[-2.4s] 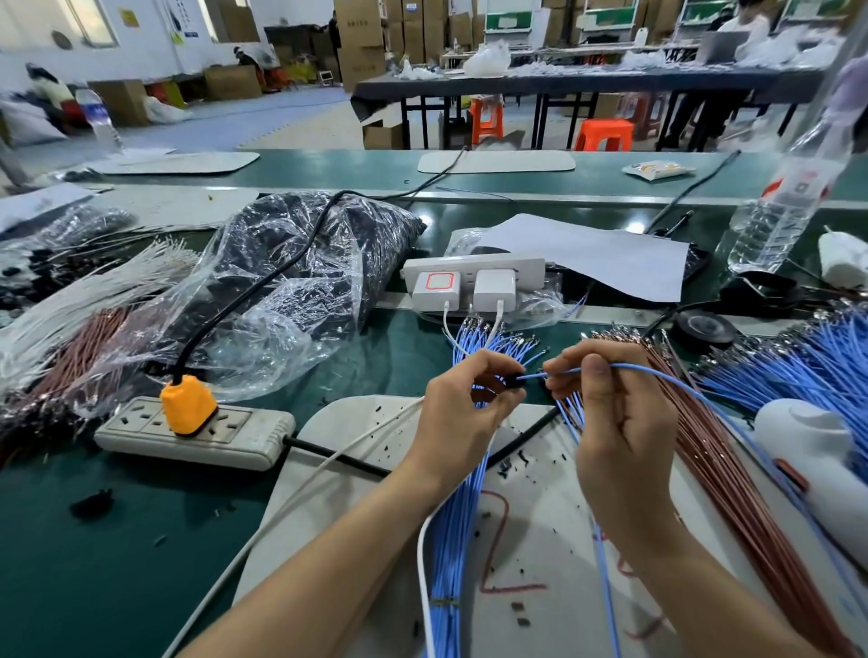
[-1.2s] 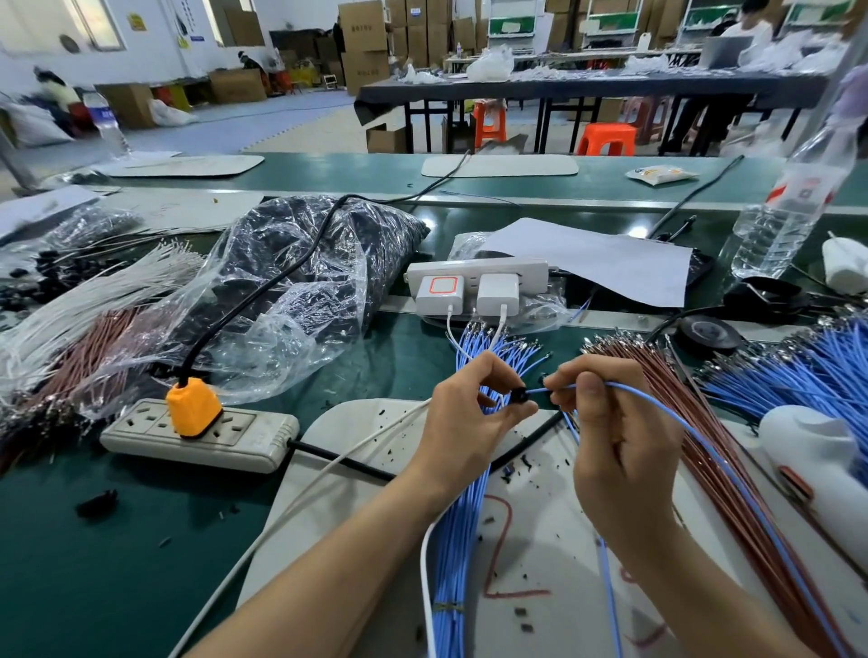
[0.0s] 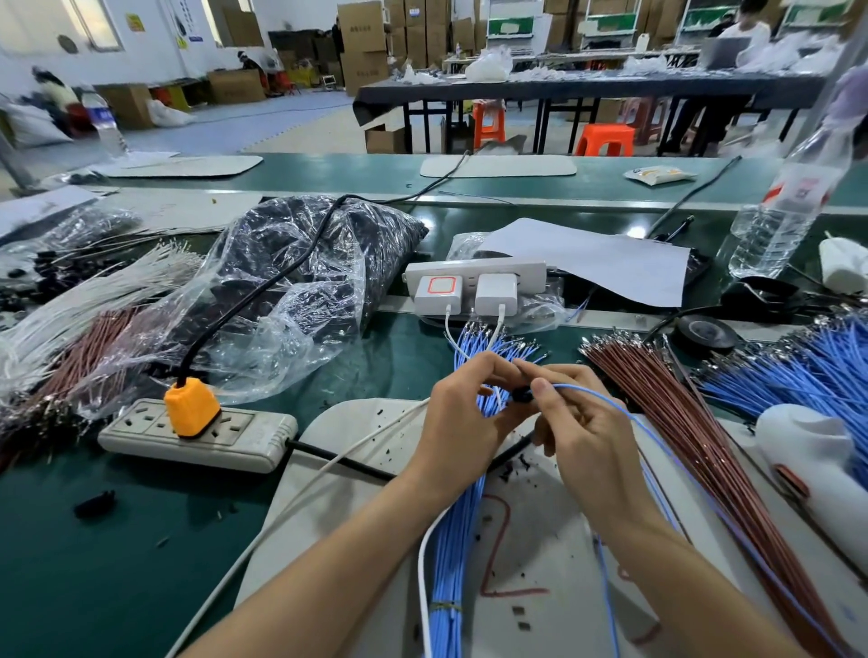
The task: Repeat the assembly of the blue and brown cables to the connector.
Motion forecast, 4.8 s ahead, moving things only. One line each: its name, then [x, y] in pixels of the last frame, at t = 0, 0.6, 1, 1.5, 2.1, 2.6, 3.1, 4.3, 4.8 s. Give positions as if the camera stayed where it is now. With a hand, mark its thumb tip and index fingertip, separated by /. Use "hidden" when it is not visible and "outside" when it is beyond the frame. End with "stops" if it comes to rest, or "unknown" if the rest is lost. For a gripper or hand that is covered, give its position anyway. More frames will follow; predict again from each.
small black connector: [522, 395] [533, 373] [664, 355] [558, 375] [541, 387] [546, 384] [540, 387] [530, 389] [532, 389]
thin blue cable: [698, 486] [717, 492] [499, 338] [436, 350] [426, 348] [425, 349] [422, 347] [412, 343] [413, 344]
left hand: [535, 398]/[518, 386] [522, 383]/[516, 372] [332, 332]/[339, 307] [539, 389]/[547, 372] [528, 391]/[534, 383] [528, 389]/[531, 377] [524, 393]/[527, 381] [538, 387]/[552, 345] [544, 393]/[557, 354]
right hand: [534, 380]/[510, 360] [524, 379]/[529, 355] [682, 347]/[682, 359] [538, 374]/[549, 365] [526, 387]/[535, 381] [521, 387]/[532, 378] [521, 394]/[532, 379] [645, 387]/[649, 382] [568, 373]/[565, 371]

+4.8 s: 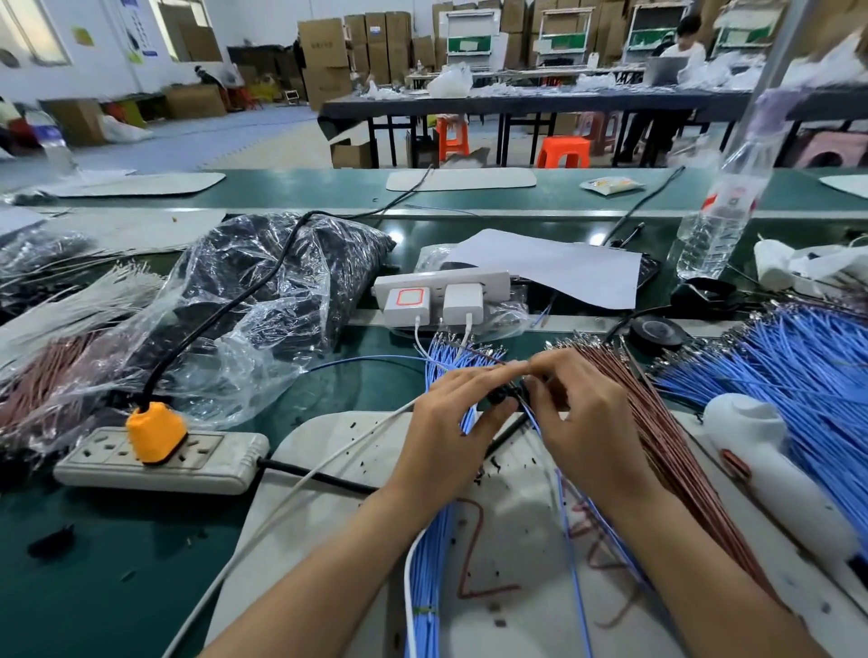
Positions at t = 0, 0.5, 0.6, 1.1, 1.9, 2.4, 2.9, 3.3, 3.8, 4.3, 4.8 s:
small black connector: [498, 393] [436, 364] [429, 361] [433, 367] [505, 398] [505, 406] [517, 419] [520, 422] [498, 388] [433, 356] [443, 366]
thin blue cable: [382, 357] [358, 356] [361, 356] [367, 356] [386, 366] [386, 365] [390, 367] [383, 375] [356, 397] [332, 400] [333, 420]
thin brown cable: hidden [563, 454] [576, 473] [633, 446] [726, 459] [739, 381] [739, 438] [730, 404] [650, 357] [478, 538] [501, 518]
left hand: [510, 397]/[520, 359] [454, 359]/[457, 341] [448, 358]/[449, 338] [455, 360]/[455, 335] [508, 406]/[513, 367] [505, 413]/[515, 393] [523, 424]/[533, 399] [533, 426]/[535, 400] [522, 403]/[513, 386] [431, 345]/[451, 337] [441, 357]/[457, 346]
right hand: [532, 377]/[529, 375] [550, 461]/[571, 481] [570, 492]/[586, 508] [600, 434]/[603, 443] [643, 347]/[616, 347] [615, 367]/[590, 371] [579, 378]/[560, 388] [567, 376]/[544, 391] [507, 439]/[512, 390] [541, 626]/[488, 605] [495, 539]/[496, 567]

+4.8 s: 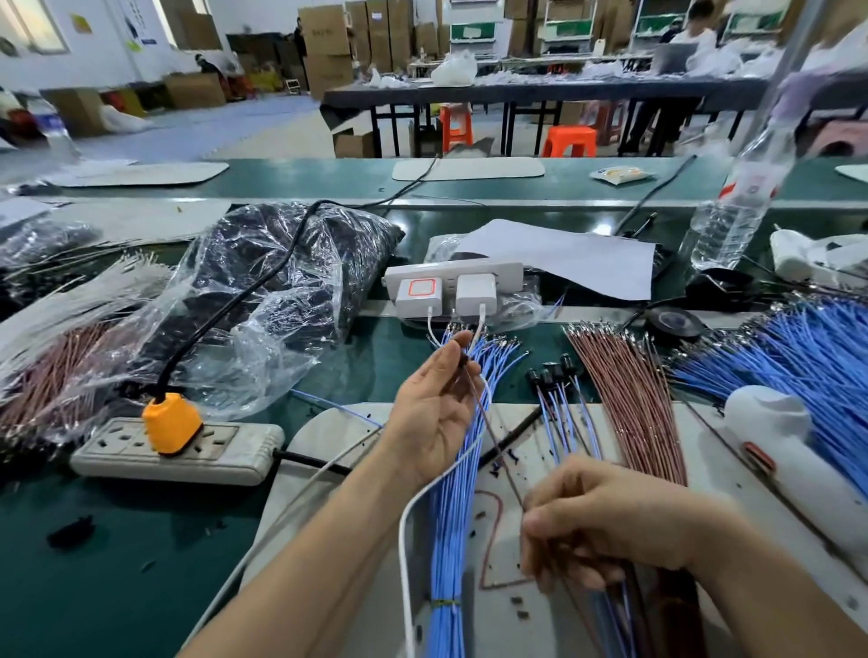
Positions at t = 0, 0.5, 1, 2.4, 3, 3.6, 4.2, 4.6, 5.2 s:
small black connector: [461, 357] [558, 412] [557, 410] [566, 421] [484, 358] [477, 356] [476, 356] [509, 370] [533, 392]
thin blue cable: [350, 411] [387, 399] [387, 404] [393, 397] [369, 384] [364, 378] [365, 381] [378, 383] [389, 385]
thin brown cable: [523, 510] [537, 563] [536, 564] [560, 554] [549, 495] [536, 483] [548, 497] [557, 505] [573, 529]
left hand: [459, 348]/[475, 337] [561, 415]/[562, 387] [560, 414]/[564, 389] [563, 419]/[571, 402] [492, 364]/[501, 351] [486, 361]/[494, 353] [485, 364]/[494, 359] [517, 384]/[527, 372] [546, 405]/[553, 389]
right hand: [519, 531]/[520, 559] [535, 427]/[546, 418] [538, 426]/[552, 417] [542, 426]/[557, 430] [530, 313]/[510, 312] [516, 307]/[508, 306] [505, 307]/[506, 303] [552, 372]/[565, 363] [548, 403]/[541, 379]

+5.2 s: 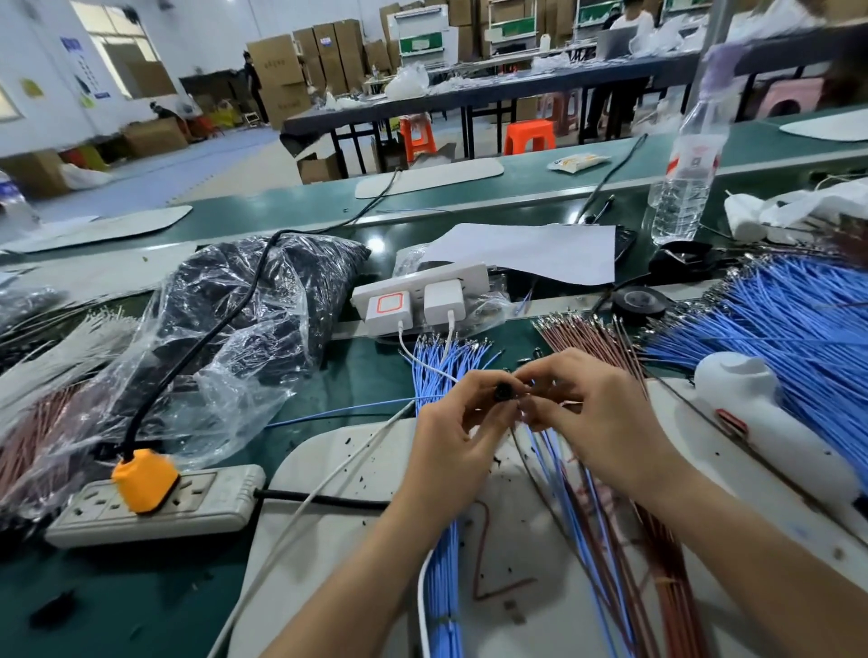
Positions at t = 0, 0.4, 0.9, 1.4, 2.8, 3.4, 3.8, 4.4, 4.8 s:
small black connector: [503, 392] [509, 394] [511, 396] [527, 406] [571, 349] [618, 320] [544, 363] [539, 366] hidden
thin blue cable: [359, 407] [352, 405] [354, 417] [364, 432] [393, 432] [640, 494] [605, 514] [614, 556] [614, 556]
thin brown cable: [559, 524] [561, 526] [534, 547] [500, 553] [482, 528] [643, 504] hidden hidden hidden
left hand: [517, 403]/[521, 387] [519, 408]/[526, 383] [517, 409]/[522, 375] [527, 416]/[534, 407] [523, 405]/[532, 359] outside/[616, 650] [545, 481]/[535, 463] [444, 444]/[427, 446] [442, 450]/[430, 451]
right hand: [520, 401]/[509, 378] [536, 366]/[527, 342] [525, 390]/[510, 375] [533, 397]/[525, 404] [579, 356]/[546, 353] [604, 339]/[622, 299] [541, 394]/[537, 335] [534, 405]/[524, 389] [524, 408]/[510, 404]

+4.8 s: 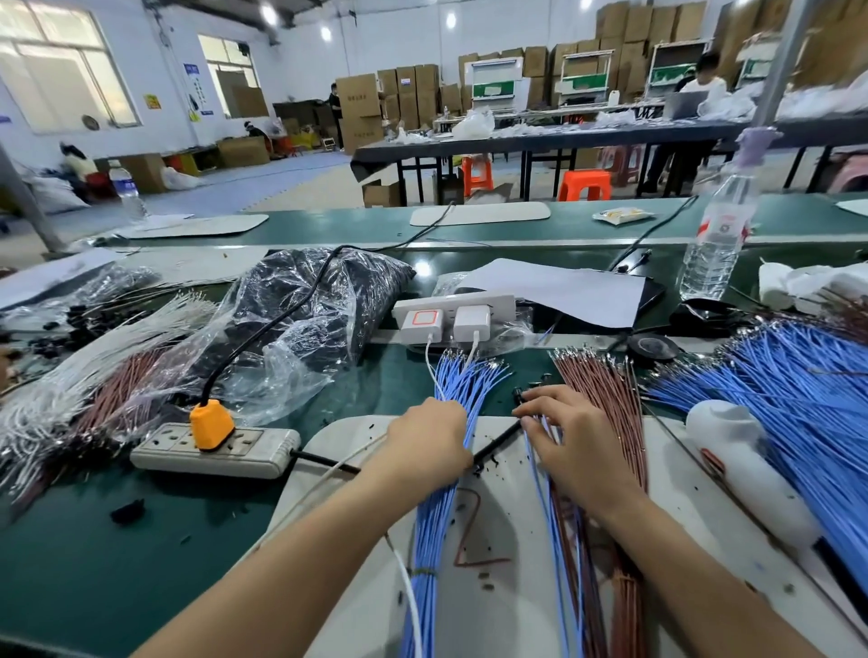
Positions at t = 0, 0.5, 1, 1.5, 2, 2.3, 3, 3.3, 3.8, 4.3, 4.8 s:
thin blue cable: hidden hidden hidden [456, 419] [519, 417] [539, 402] [608, 393] [598, 410] [610, 409] [610, 399] [658, 376]
clear plastic bag of black connectors: [285, 330] [285, 330] [285, 330] [285, 330] [285, 330] [285, 330] [294, 322] [294, 325] [300, 316] [299, 311] [302, 320]
left hand: [450, 443]/[440, 439] [449, 443]/[444, 434] [449, 435]/[448, 418] [467, 438]/[467, 414] [509, 435]/[508, 433] [506, 512]/[490, 508] [240, 368]/[245, 379] [260, 387]/[268, 378] [299, 357]/[317, 353] [307, 320]/[301, 335] [526, 408]/[526, 391]
right hand: [526, 419]/[515, 414] [520, 424]/[508, 420] [521, 425]/[510, 423] [518, 425]/[504, 421] [516, 411]/[504, 415] [545, 385]/[536, 395] [617, 366]/[584, 376] [622, 366]/[595, 402] [609, 373]/[592, 405] [557, 400]/[560, 392] [616, 366]/[590, 359]

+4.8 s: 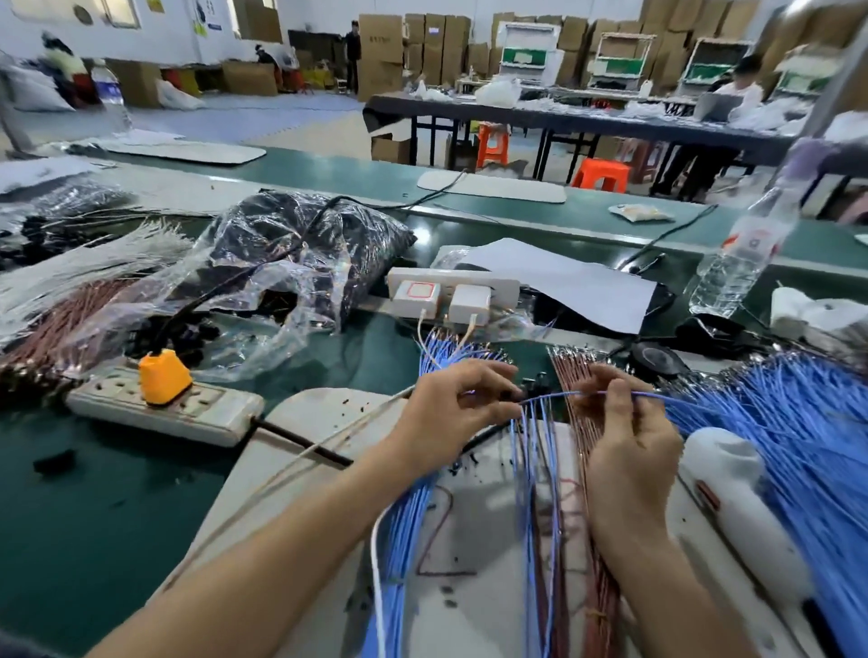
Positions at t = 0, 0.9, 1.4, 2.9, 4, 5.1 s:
thin blue cable: [671, 400] [666, 437] [686, 406] [630, 517] [596, 508] [569, 514]
small black connector: [510, 396] [502, 402] [500, 391] [519, 419] [519, 400] hidden
left hand: [518, 410]/[522, 392] [509, 413]/[521, 387] [501, 398]/[504, 378] [515, 417]/[528, 400] [508, 403]/[508, 396] [476, 368]/[474, 367]
right hand: [625, 380]/[599, 368] [615, 393]/[595, 377] [669, 388]/[642, 375] [522, 418]/[528, 426] [519, 413]/[525, 401] [508, 413]/[505, 423]

